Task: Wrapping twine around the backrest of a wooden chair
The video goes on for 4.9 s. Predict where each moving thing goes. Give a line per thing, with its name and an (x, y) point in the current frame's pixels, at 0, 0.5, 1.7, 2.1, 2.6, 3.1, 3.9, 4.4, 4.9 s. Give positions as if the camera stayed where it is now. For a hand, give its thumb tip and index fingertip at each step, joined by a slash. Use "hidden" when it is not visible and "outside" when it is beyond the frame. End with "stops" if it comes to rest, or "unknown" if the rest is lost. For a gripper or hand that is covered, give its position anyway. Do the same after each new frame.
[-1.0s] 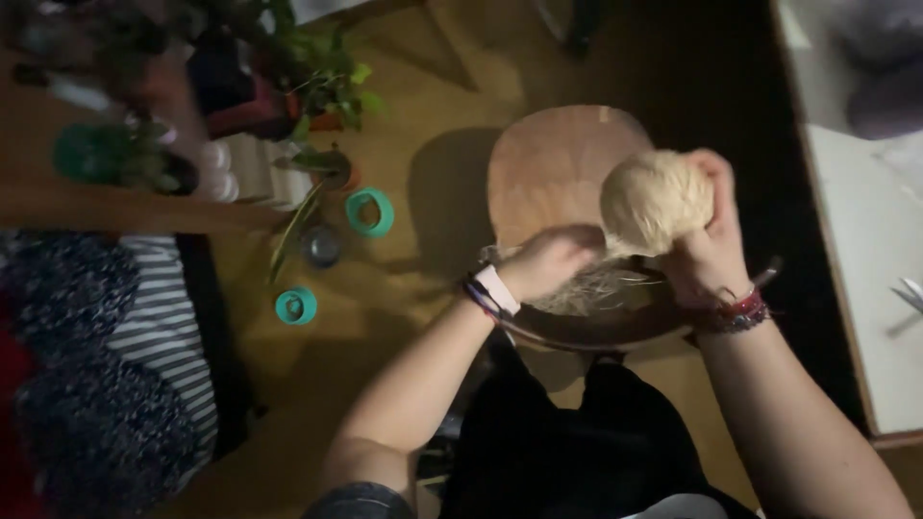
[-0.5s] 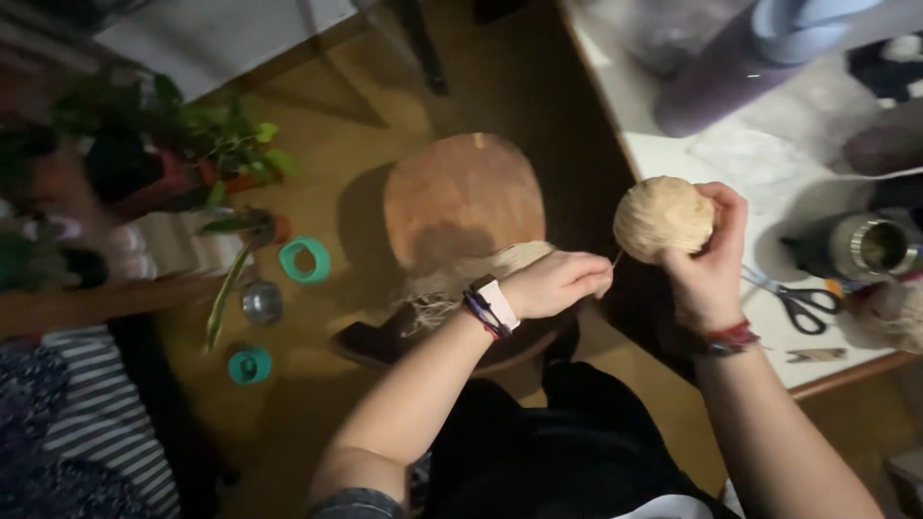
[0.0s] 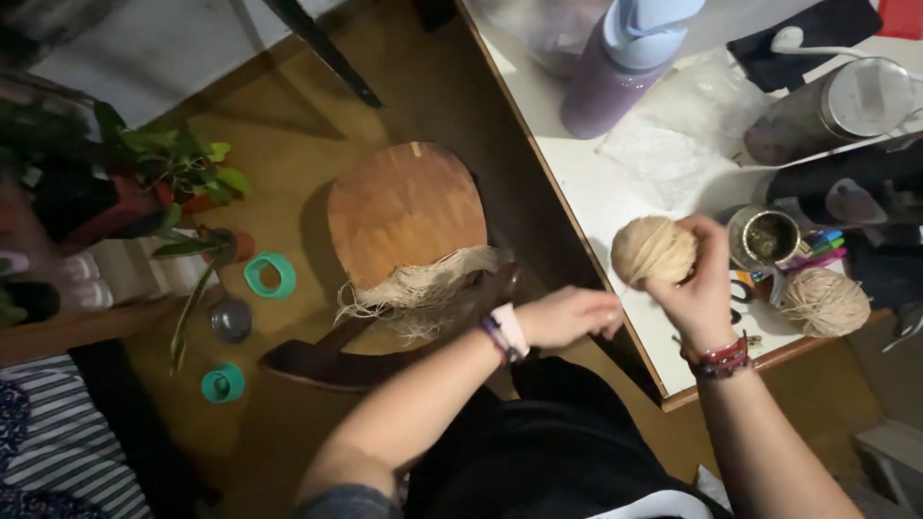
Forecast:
ball of beige twine: (653, 252) (587, 304) (309, 361) (285, 316) (387, 318) (545, 271) (634, 342) (515, 374) (350, 373)
left hand: (614, 315)/(630, 320) (575, 395)/(589, 397) (293, 441)/(291, 443) (296, 328)/(304, 315) (377, 290)/(389, 283) (518, 257)/(521, 263) (608, 339)/(609, 352) (488, 392)/(493, 393) (342, 443)/(362, 428)
right hand: (645, 275)/(691, 219) (593, 329)/(620, 270) (320, 374)/(314, 326) (304, 329)/(288, 282) (401, 341)/(374, 258) (565, 298)/(548, 224) (640, 367)/(634, 311) (524, 405)/(538, 327) (359, 399)/(353, 335)

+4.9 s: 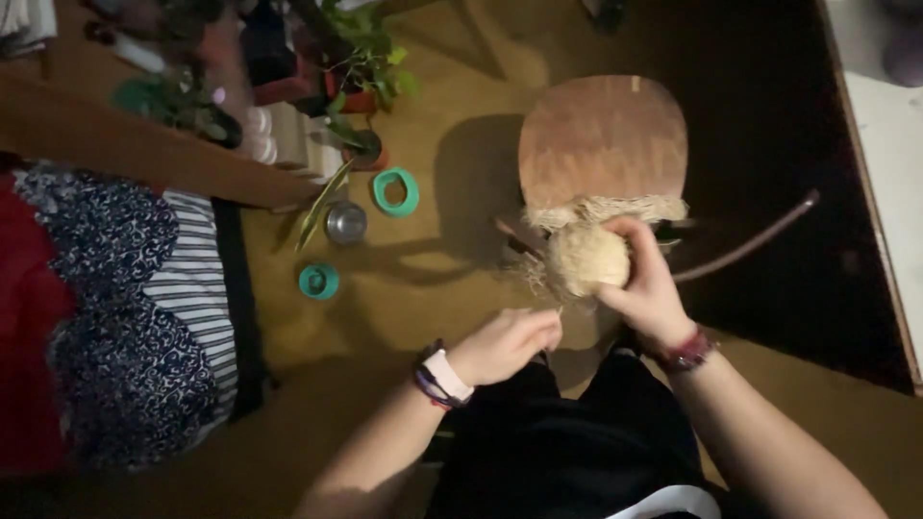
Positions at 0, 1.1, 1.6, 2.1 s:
ball of beige twine: (588, 259) (669, 159) (854, 173) (918, 231)
left hand: (547, 331)/(571, 322) (654, 203)/(664, 211) (830, 193)/(824, 207) (856, 296)/(860, 308)
right hand: (591, 288)/(604, 223) (665, 181)/(688, 122) (843, 192)/(916, 142) (916, 250)/outside

